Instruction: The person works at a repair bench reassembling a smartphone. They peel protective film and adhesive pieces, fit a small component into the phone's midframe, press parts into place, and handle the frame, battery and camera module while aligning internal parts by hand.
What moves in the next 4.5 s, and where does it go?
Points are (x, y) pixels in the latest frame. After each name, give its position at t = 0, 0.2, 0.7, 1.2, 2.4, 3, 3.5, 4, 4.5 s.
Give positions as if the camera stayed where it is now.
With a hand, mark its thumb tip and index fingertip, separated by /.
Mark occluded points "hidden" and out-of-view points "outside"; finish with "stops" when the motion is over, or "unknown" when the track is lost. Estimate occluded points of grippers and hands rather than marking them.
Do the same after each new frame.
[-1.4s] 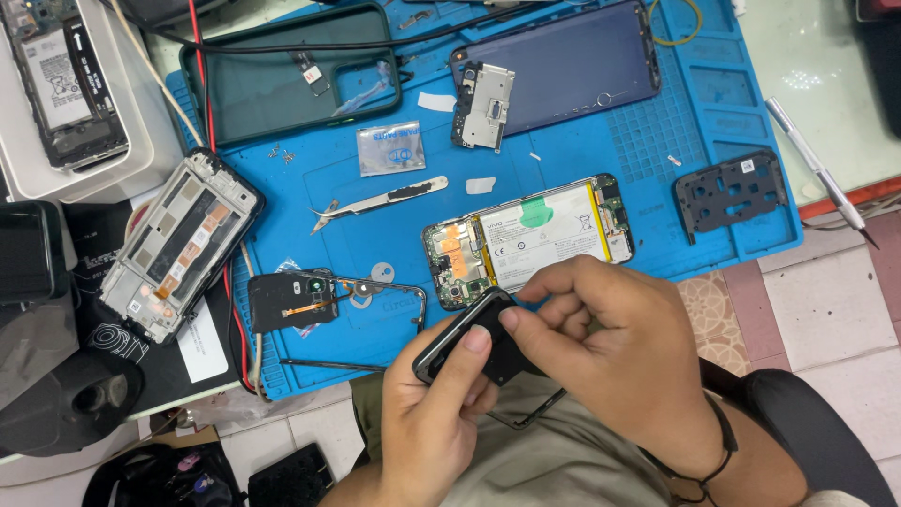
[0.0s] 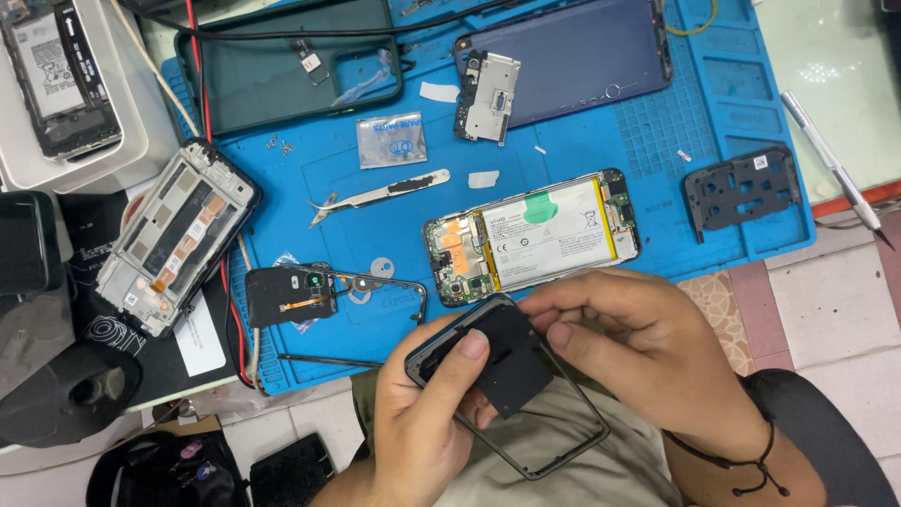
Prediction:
black phone midframe: (504, 383) (505, 385) (488, 362) (496, 358) (509, 357) (507, 356) (503, 356) (512, 357) (515, 362)
black adhesive film sheet: (510, 363) (511, 366) (492, 339) (608, 272) (610, 313) (518, 346) (531, 324) (592, 277) (609, 273)
left hand: (468, 345)/(486, 320) (467, 345)/(483, 321) (428, 331)/(469, 291) (411, 329)/(459, 281) (420, 337)/(470, 281) (435, 331)/(483, 290) stops
right hand: (554, 335)/(532, 306) (555, 343)/(535, 310) (537, 359)/(514, 327) (629, 307)/(646, 290) (605, 320)/(636, 304) (570, 364)/(538, 336) (569, 345)/(576, 320) (636, 289)/(624, 297) (647, 285)/(641, 289)

